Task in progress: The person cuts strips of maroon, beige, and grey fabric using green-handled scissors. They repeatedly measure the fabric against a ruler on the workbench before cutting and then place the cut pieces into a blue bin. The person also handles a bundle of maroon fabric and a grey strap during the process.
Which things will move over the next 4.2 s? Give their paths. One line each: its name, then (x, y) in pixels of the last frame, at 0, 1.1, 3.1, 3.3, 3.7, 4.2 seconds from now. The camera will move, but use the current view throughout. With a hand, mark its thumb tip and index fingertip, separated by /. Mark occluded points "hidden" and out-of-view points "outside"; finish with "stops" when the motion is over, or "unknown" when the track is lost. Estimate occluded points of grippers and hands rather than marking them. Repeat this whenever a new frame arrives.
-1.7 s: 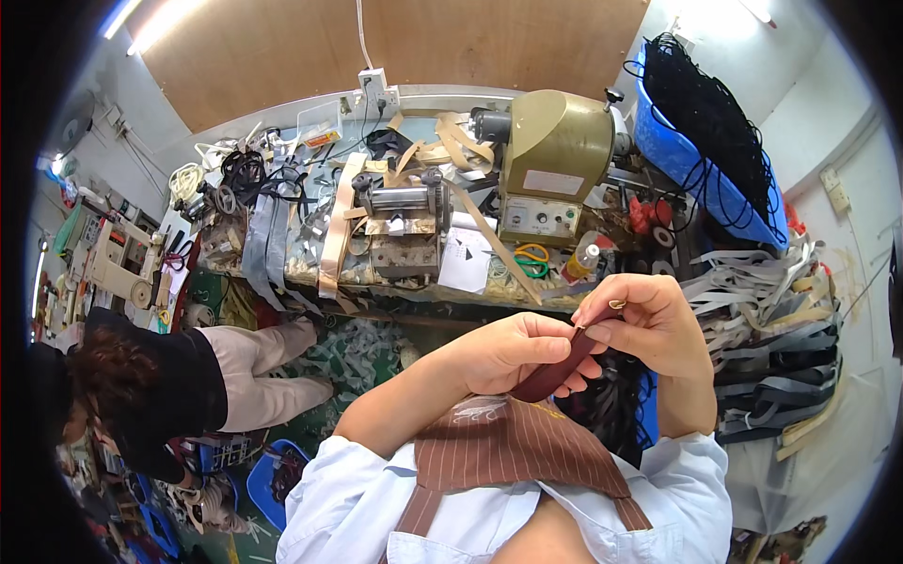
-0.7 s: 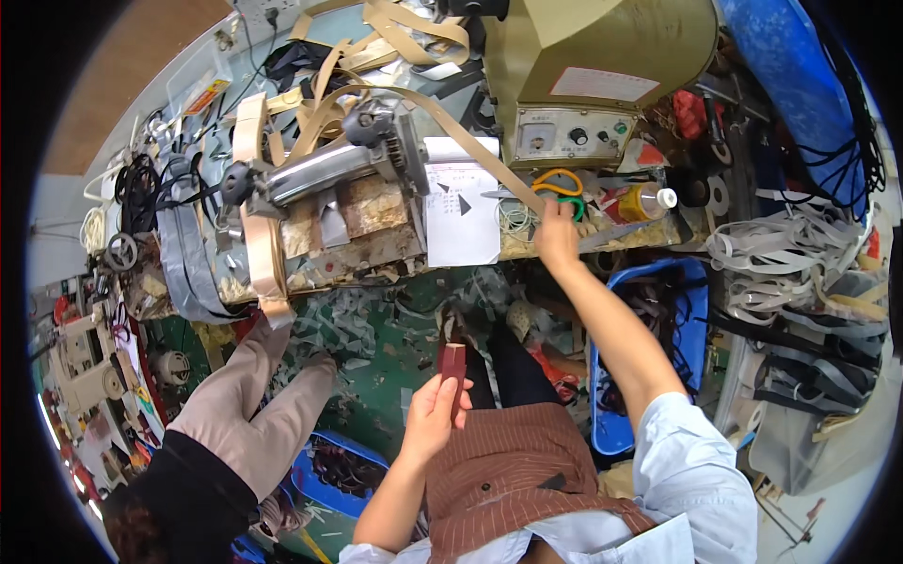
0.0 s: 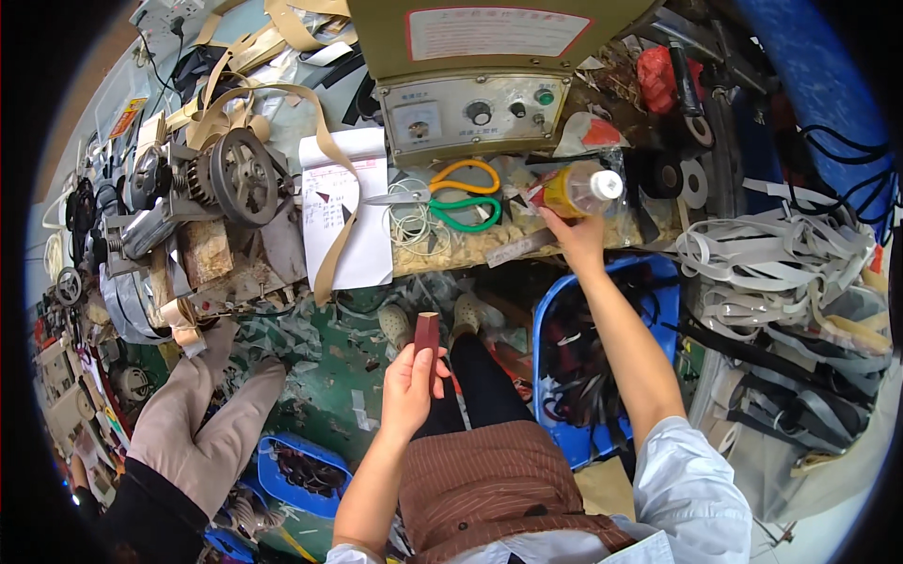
green and yellow handled scissors: (440, 197) (453, 203) (551, 308) (556, 297) (565, 287) (562, 197)
long maroon fabric strips: (426, 344) (446, 340) (521, 349) (528, 339) (516, 331) (507, 235)
bottle of yellow oil: (576, 190) (622, 107) stops
left hand: (426, 349)/(443, 354) (440, 341)/(466, 354) (536, 362)/(502, 298) (543, 354)/(515, 285) (513, 353)/(509, 337) (481, 260)/(470, 258)
right hand: (547, 216)/(572, 190) (483, 207)/(468, 169) (544, 343)/(538, 305) (547, 331)/(539, 292) (553, 312)/(547, 275) (556, 215)/(547, 181)

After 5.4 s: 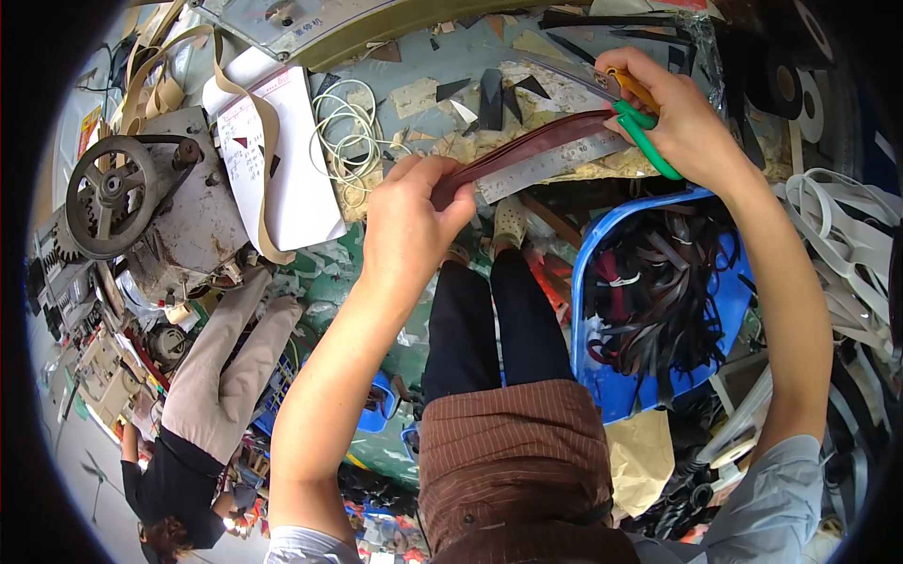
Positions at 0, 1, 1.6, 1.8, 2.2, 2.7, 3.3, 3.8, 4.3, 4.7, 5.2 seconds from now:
green and yellow handled scissors: (621, 107) (552, 213) (607, 173) (598, 152) (600, 91) (602, 93) (614, 100) (578, 216) (554, 191) (582, 175) (664, 65)
long maroon fabric strips: (519, 149) (493, 140) (490, 234) (524, 232) (519, 153) (513, 150) (519, 149) (488, 123) (478, 130) (500, 175) (522, 162)
left hand: (463, 190)/(451, 169) (496, 174)/(483, 186) (515, 248)/(458, 132) (547, 267)/(484, 110) (469, 197)/(459, 189) (465, 189)/(450, 169) (468, 189)/(455, 171) (486, 151)/(481, 164) (491, 144)/(486, 158) (493, 173)/(478, 164) (465, 238)/(460, 217)
right hand: (612, 117)/(600, 68) (522, 259)/(531, 220) (557, 237)/(548, 170) (577, 230)/(548, 154) (613, 113)/(584, 60) (601, 103)/(585, 68) (610, 108)/(597, 68) (560, 268)/(561, 230) (532, 222)/(547, 207) (540, 225)/(544, 197) (645, 135)/(611, 63)

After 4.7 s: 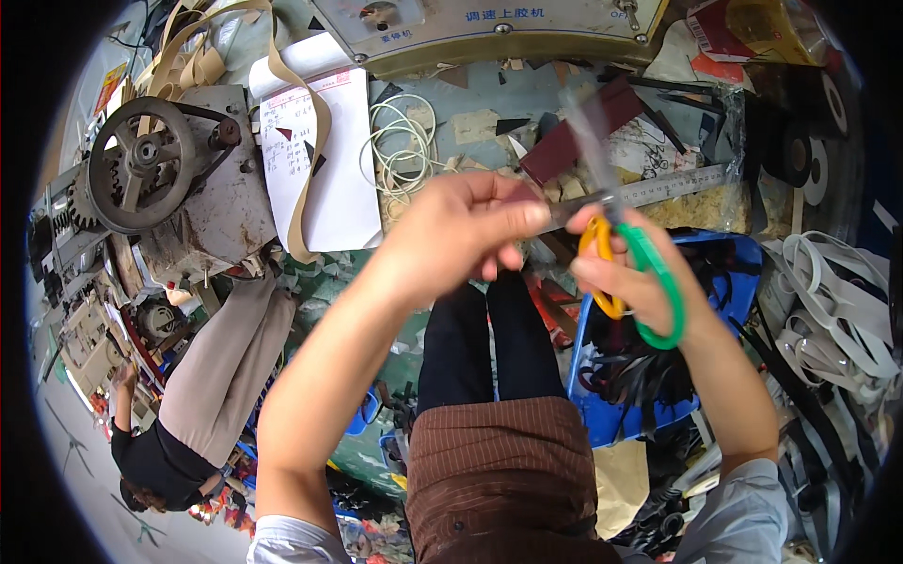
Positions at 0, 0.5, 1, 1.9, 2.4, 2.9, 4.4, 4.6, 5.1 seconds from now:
green and yellow handled scissors: (618, 226) (704, 141) (632, 148) (698, 172) (609, 246) (582, 230) (636, 145) stops
long maroon fabric strips: (547, 216) (572, 209) (554, 190) (551, 186) (521, 139) (531, 163) (555, 193) stops
left hand: (544, 214)/(526, 201) (512, 270)/(505, 248) (507, 220)/(491, 205) (512, 222)/(500, 208) (528, 163)/(517, 173) (542, 178)/(533, 188) (507, 224)/(494, 207) (507, 224)/(494, 204) (505, 217)/(490, 196)
right hand: (577, 266)/(581, 240) (678, 201)/(659, 131) (643, 171)/(624, 124) (668, 185)/(672, 129) (584, 274)/(582, 262) (560, 254)/(573, 242) (644, 157)/(629, 121) stops

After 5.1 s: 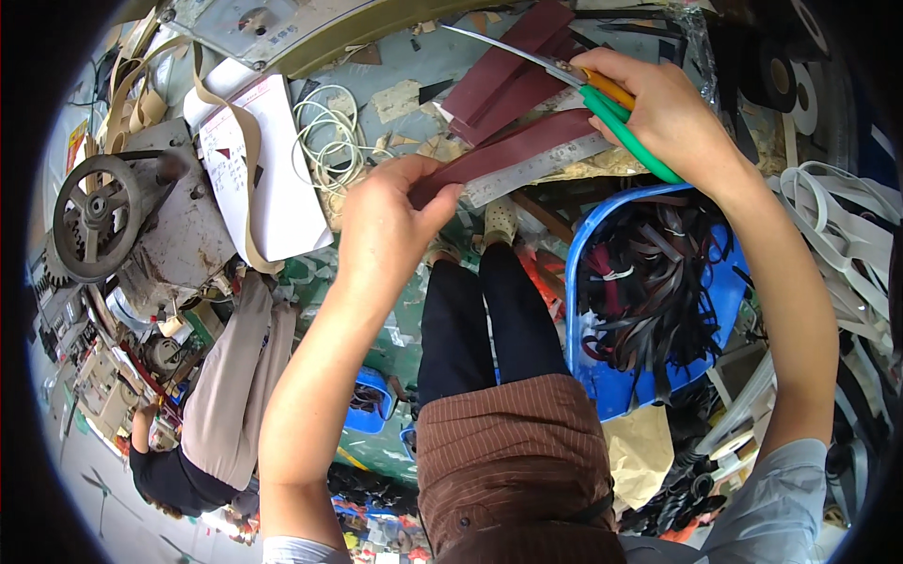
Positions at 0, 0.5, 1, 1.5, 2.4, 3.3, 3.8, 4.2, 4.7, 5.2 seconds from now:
green and yellow handled scissors: (590, 89) (596, 91) (586, 205) (537, 182) (590, 82) (600, 88) (683, 81) (585, 209) (556, 187) (550, 258)
long maroon fabric strips: (499, 152) (504, 152) (469, 117) (450, 135) (503, 154) (505, 153) (506, 137) (469, 126) (446, 172) (375, 291)
left hand: (453, 190)/(435, 172) (455, 192)/(433, 173) (491, 129)/(480, 146) (480, 127)/(474, 143) (462, 196)/(444, 176) (451, 195)/(438, 177) (468, 183)/(455, 174) (497, 130)/(494, 139) (493, 130)/(487, 144) (378, 304)/(317, 269)
right hand: (593, 99)/(577, 65) (598, 99)/(585, 65) (577, 256)/(561, 205) (525, 206)/(540, 201) (603, 95)/(573, 60) (602, 99)/(579, 60) (659, 83)/(655, 13) (575, 250)/(573, 223) (547, 213)/(548, 211) (543, 298)/(536, 246)

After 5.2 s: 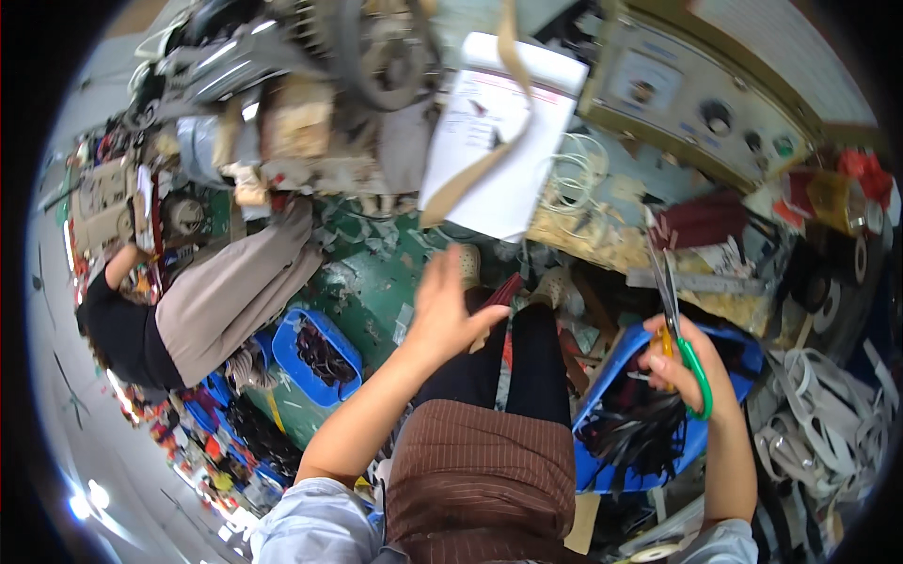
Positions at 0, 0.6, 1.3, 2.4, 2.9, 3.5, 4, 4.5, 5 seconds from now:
green and yellow handled scissors: (676, 338) (562, 200) hidden hidden hidden (576, 193) stops
bunch of maroon fabric strips: hidden hidden (279, 179) (283, 223) (261, 246) (331, 273) (511, 332) (577, 371) (592, 367)
tied bundle of beige strips: (246, 183) (246, 183) (227, 131) (243, 125) (242, 141) stops
left hand: (495, 308)/(458, 249) (273, 209)/(263, 211) (275, 211)/(271, 206) (281, 234)/(283, 230) (260, 258)/(274, 238) (315, 256)/(351, 281) (488, 314)/(528, 348) (574, 343)/(602, 358) (595, 337)/(617, 358)
right hand: (652, 360)/(652, 327) (544, 251)/(557, 201) (271, 155)/(284, 159) (271, 151)/(286, 149) (246, 242)/(261, 204) (345, 274)/(323, 237) (534, 325)/(537, 314) (609, 342)/(604, 314) (623, 341)/(621, 312)

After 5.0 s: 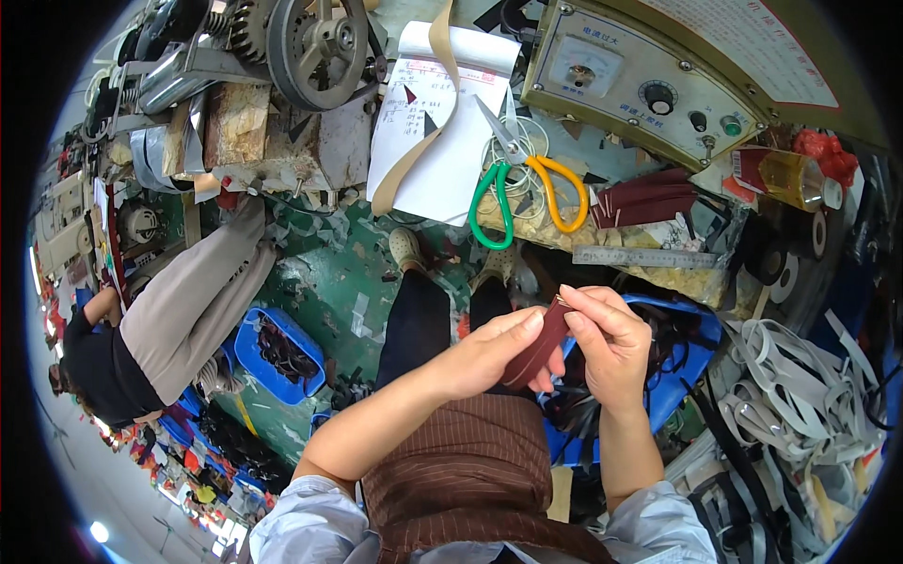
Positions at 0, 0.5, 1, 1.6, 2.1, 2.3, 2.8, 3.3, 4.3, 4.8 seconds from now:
green and yellow handled scissors: (519, 169) (519, 169) (521, 169) (651, 293) (676, 302) (674, 280) (667, 231) (673, 229) (674, 238) (692, 245)
bunch of maroon fabric strips: (539, 344) (530, 307) (497, 313) (523, 308) (614, 331) (628, 320) (605, 237) (604, 238) (603, 238) (616, 238)
left hand: (539, 315)/(565, 334) (535, 316)/(544, 325) (495, 318)/(510, 324) (523, 313)/(529, 329) (608, 339)/(588, 347) (625, 332)/(599, 337) (564, 244)/(556, 225) (556, 243)/(549, 221) (555, 244)/(551, 227) (571, 249)/(565, 232)
right hand: (568, 318)/(564, 289) (548, 312)/(539, 285) (553, 220)/(568, 170) (642, 335)/(650, 254) (638, 335)/(644, 267) (641, 326)/(640, 264) (660, 239)/(665, 206) (663, 235)/(671, 204) (661, 245)/(674, 211) (685, 247)/(704, 213)

